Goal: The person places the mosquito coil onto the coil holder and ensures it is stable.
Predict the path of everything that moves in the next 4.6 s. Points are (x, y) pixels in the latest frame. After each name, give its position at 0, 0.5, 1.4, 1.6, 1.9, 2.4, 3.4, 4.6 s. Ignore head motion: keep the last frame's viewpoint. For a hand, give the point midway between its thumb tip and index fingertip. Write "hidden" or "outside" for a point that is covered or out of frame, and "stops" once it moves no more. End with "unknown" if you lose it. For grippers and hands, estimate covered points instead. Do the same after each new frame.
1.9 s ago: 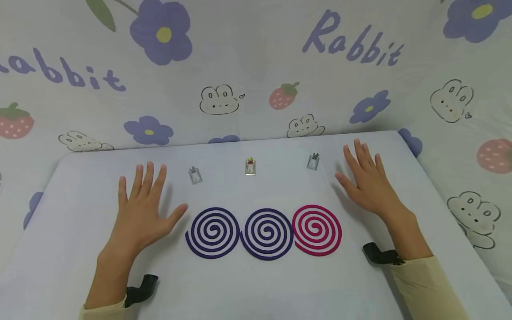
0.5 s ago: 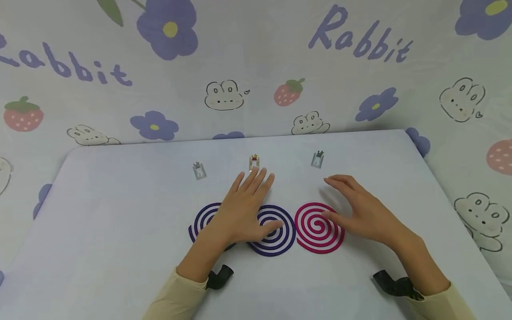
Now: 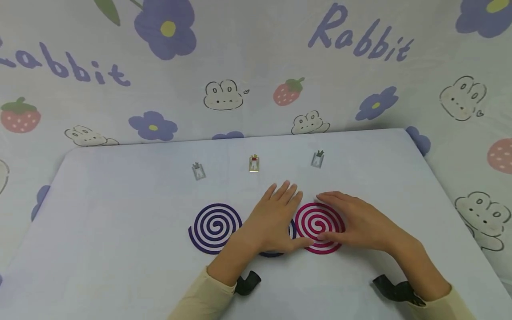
pink spiral mosquito coil: (319, 228) (319, 228) (319, 228) (319, 228) (319, 226) (319, 214) (319, 169) (323, 147)
right hand: (317, 212) (319, 218) (320, 222) (320, 222) (320, 219) (322, 211) (324, 171) (329, 151)

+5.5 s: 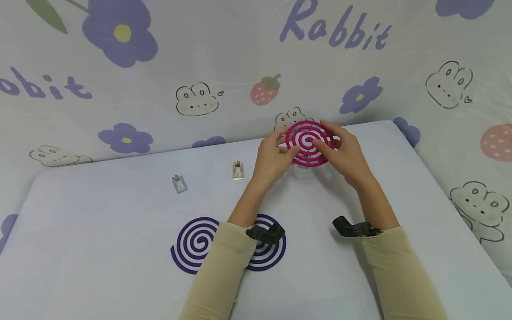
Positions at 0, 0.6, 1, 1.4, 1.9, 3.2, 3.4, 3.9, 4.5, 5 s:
pink spiral mosquito coil: (310, 144) (310, 144) (311, 147) (309, 148) (309, 150) (308, 152) (307, 153) stops
right hand: (315, 135) (318, 134) (318, 136) (317, 138) (317, 140) (316, 143) (315, 142) (311, 144) stops

